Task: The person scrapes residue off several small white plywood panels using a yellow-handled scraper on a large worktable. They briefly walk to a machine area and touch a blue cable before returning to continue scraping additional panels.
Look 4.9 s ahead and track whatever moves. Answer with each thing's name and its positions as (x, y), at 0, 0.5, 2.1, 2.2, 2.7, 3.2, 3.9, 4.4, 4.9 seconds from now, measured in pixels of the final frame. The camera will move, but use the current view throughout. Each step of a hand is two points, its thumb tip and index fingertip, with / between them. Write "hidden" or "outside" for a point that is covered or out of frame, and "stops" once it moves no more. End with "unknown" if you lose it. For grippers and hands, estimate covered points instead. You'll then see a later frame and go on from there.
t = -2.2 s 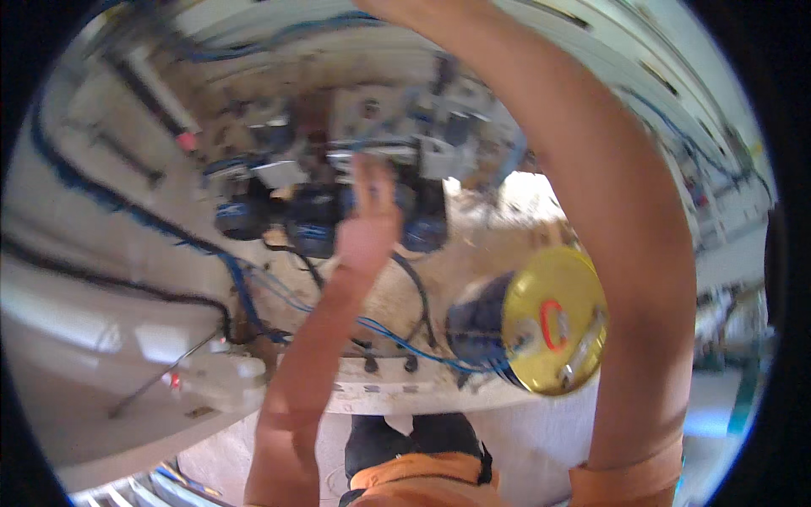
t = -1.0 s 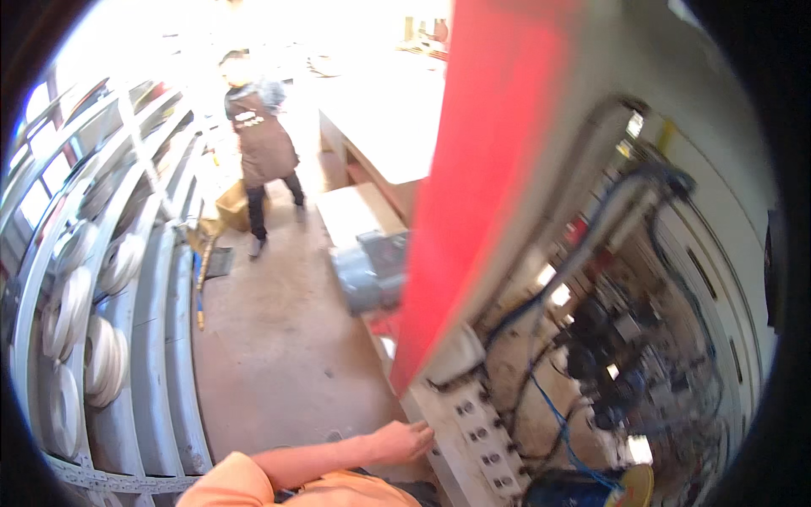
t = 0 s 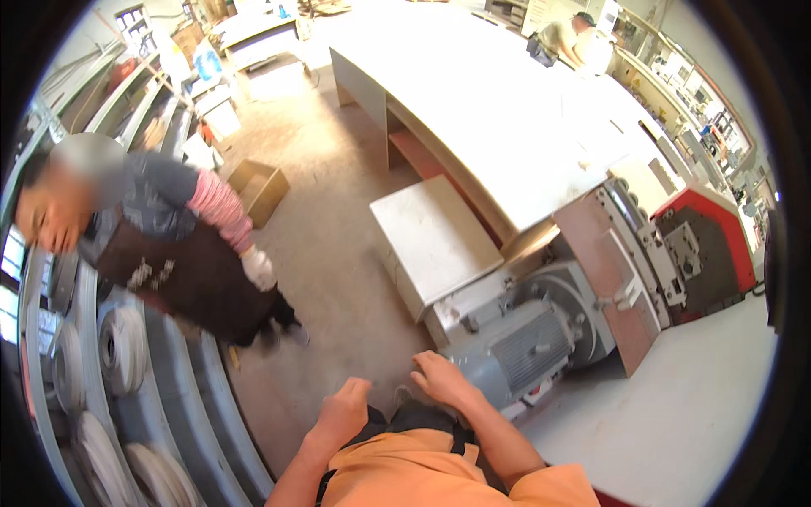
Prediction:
left hand: (362, 400)/(368, 392) (337, 232)/(334, 232) (397, 87)/(393, 88) (397, 87)/(393, 88) (455, 108)/(445, 110) (464, 103)/(456, 104) (415, 94)/(409, 97) (409, 84)/(401, 85) (423, 81)/(416, 83)
right hand: (414, 376)/(416, 361) (392, 256)/(401, 250) (433, 118)/(440, 112) (433, 117)/(440, 111) (462, 118)/(476, 115) (460, 122)/(474, 120) (470, 126)/(484, 124) unknown

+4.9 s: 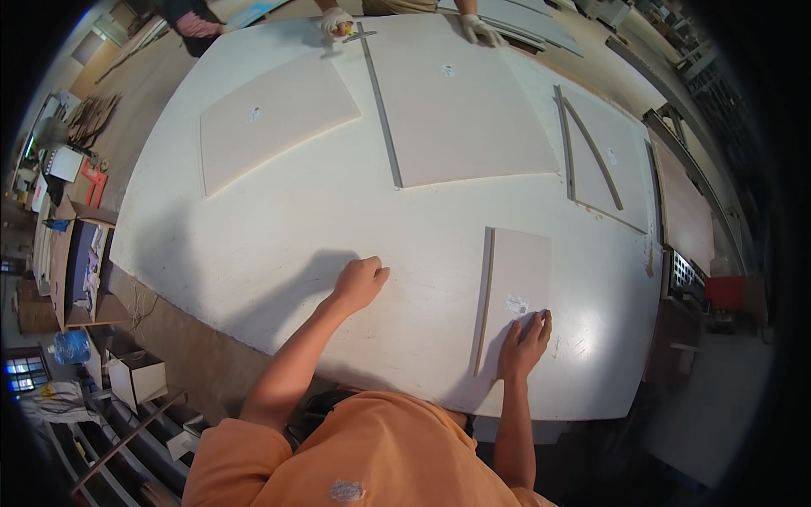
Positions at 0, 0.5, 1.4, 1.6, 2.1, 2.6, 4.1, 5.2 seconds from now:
yellow-handled scraper: (348, 33) (348, 33) (348, 33) (348, 33) (348, 33) (316, 45) (356, 318) (345, 288)
short narrow white panel: (517, 299) (506, 289) (448, 281) stops
wide white panel: (271, 119) (271, 119) (262, 122) (260, 124) (262, 126) (257, 132) (267, 204) (262, 204)
left hand: (385, 271)/(373, 278) (391, 268)/(383, 276) (228, 180)/(227, 194) (228, 184)/(228, 195) (221, 162)/(222, 171) (216, 125)/(217, 121) (206, 231)/(205, 224) (203, 234)/(203, 225)
right hand: (520, 325)/(539, 313) (518, 317)/(534, 303) (392, 288)/(399, 264) (313, 236)/(311, 209) (295, 67)/(293, 55) (319, 46)/(315, 44) (336, 345)/(323, 317) (346, 289)/(327, 281)

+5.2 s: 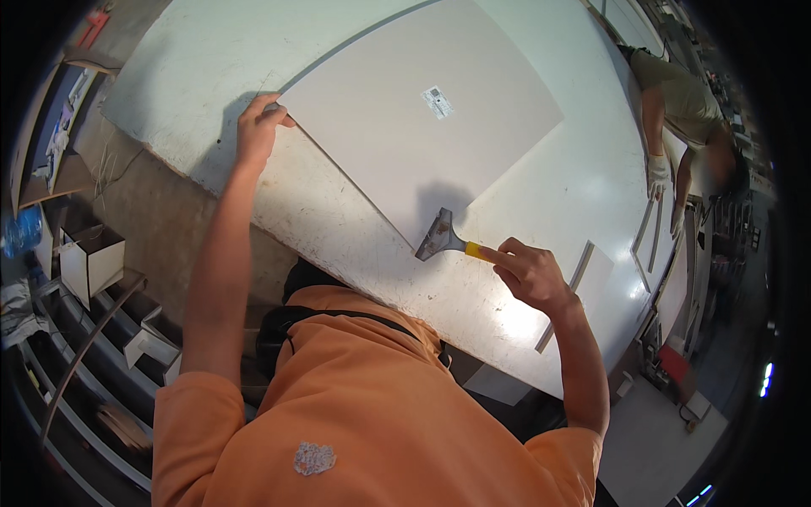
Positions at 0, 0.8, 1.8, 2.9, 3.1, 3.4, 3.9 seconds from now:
yellow-handled scraper: (464, 246) (397, 195) (325, 101) (388, 208) (383, 204) (379, 195) (420, 108)
wide white panel: (422, 117) (416, 114) (478, 123) (478, 123) (478, 123) (479, 119) (485, 116)
left hand: (282, 106)/(280, 93) (273, 96)/(286, 97) (234, 103)/(242, 115) (331, 146)/(333, 152) (332, 154)/(339, 154) (344, 163)/(353, 161) (365, 165)/(354, 174)
right hand: (500, 266)/(485, 251) (438, 222)/(422, 200) (364, 133)/(362, 109) (396, 260)/(400, 233) (388, 258)/(393, 229) (384, 247)/(390, 219) (424, 149)/(430, 130)

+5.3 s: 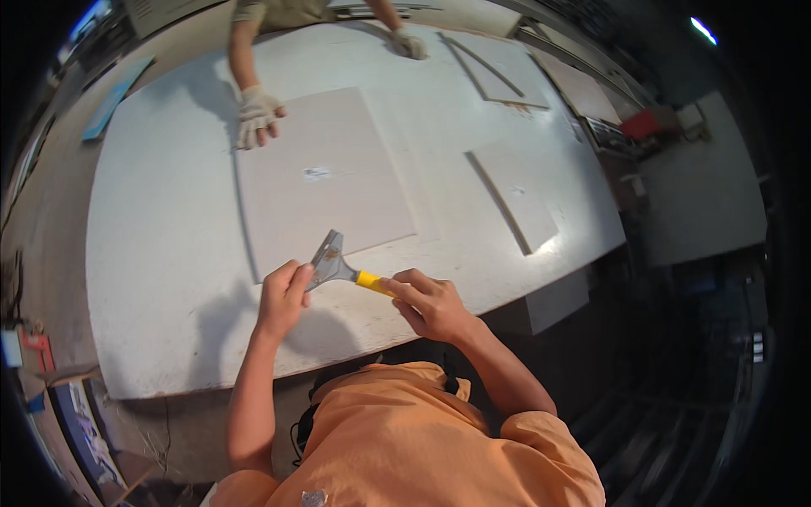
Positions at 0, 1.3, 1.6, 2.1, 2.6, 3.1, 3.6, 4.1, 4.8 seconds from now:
yellow-handled scraper: (354, 275) (518, 287) (512, 286) (500, 265) (467, 169) (547, 272) (529, 280) (521, 241) (538, 97)
short narrow white panel: (516, 195) (484, 219) (485, 219) (487, 223) (484, 222) (490, 225) (485, 226) stops
left hand: (309, 266)/(307, 286) (473, 299)/(469, 297) (483, 294)/(477, 297) (485, 289)/(480, 306) (486, 287)/(481, 303) (461, 256)/(451, 269) (474, 254)/(464, 269) (455, 251)/(446, 266) (426, 259)/(422, 270)
right hand: (398, 302)/(385, 282) (542, 303)/(534, 292) (536, 304)/(528, 292) (521, 287)/(515, 272) (482, 183)/(475, 173) (574, 273)/(563, 267) (556, 276)/(543, 273) (526, 269)/(526, 266) (525, 112)/(529, 117)

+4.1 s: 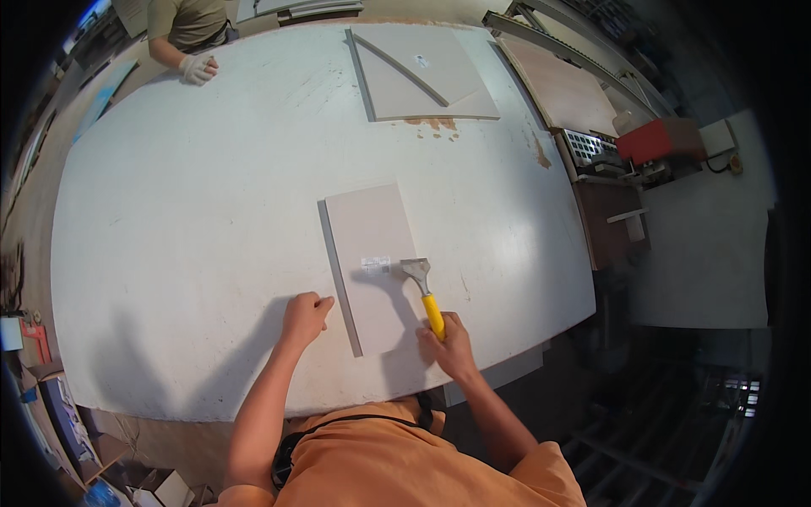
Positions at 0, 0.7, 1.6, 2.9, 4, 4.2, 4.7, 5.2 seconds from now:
yellow-handled scraper: (426, 292) (489, 94) (448, 96) (430, 366) (420, 365) (410, 352) (399, 329) (389, 294)
long narrow white panel: (422, 63) (422, 63) (430, 72) (380, 271) (384, 261) stops
left hand: (332, 300)/(322, 316) (289, 310)/(281, 323) (385, 108)/(372, 123) (357, 307)/(351, 315) (343, 185)/(341, 171) stops
right hand: (423, 331)/(431, 323) (468, 114)/(478, 120) (421, 124)/(428, 127) (460, 389)/(448, 371) (451, 387)/(437, 369) (438, 379)/(428, 361) (425, 359)/(413, 339) (418, 320)/(407, 301)

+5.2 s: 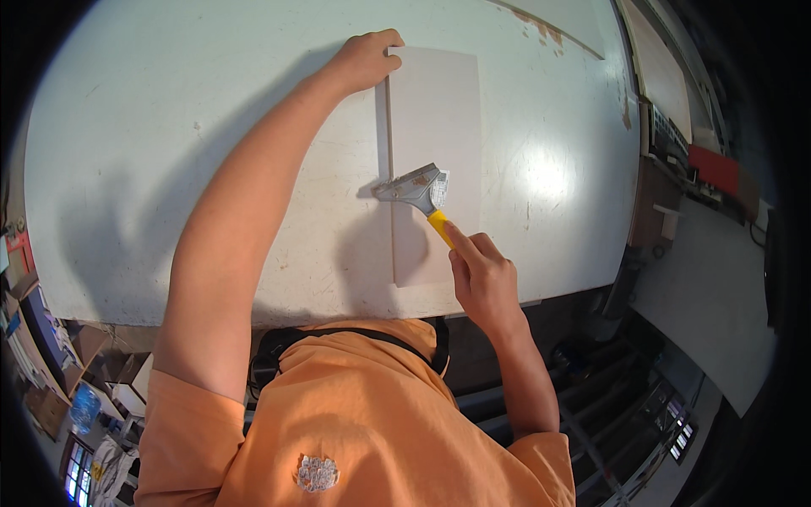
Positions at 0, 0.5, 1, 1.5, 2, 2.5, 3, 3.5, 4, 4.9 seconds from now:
yellow-handled scraper: (431, 212) (423, 138) (464, 40) (475, 237) (523, 80) (611, 48) (588, 55) (564, 218) (467, 290) (458, 217)
long narrow white panel: (436, 165) (432, 167) (433, 176) (425, 166) (343, 50) (343, 50) (343, 50) hidden hidden hidden
square white panel: (566, 20) (566, 20) (566, 20) (566, 20) (566, 20) outside outside (508, 127) (508, 168) (513, 165)
left hand: (395, 59)/(399, 43) (352, 80)/(333, 96) (399, 198)/(371, 214) (384, 261)/(359, 264) (345, 245)/(323, 247) (459, 43)/(443, 36) (470, 26)/(444, 32) (425, 220)/(402, 219) (419, 200)/(404, 202) (408, 252)/(393, 256)
right hand: (457, 253)/(451, 227) (452, 179)/(445, 152) (454, 91)/(469, 102) (450, 264)/(460, 258) (491, 105)/(497, 105) (589, 53)/(589, 62) (567, 68)/(576, 79) (541, 238)/(548, 243) (472, 330)/(480, 307) (471, 264)/(471, 235)

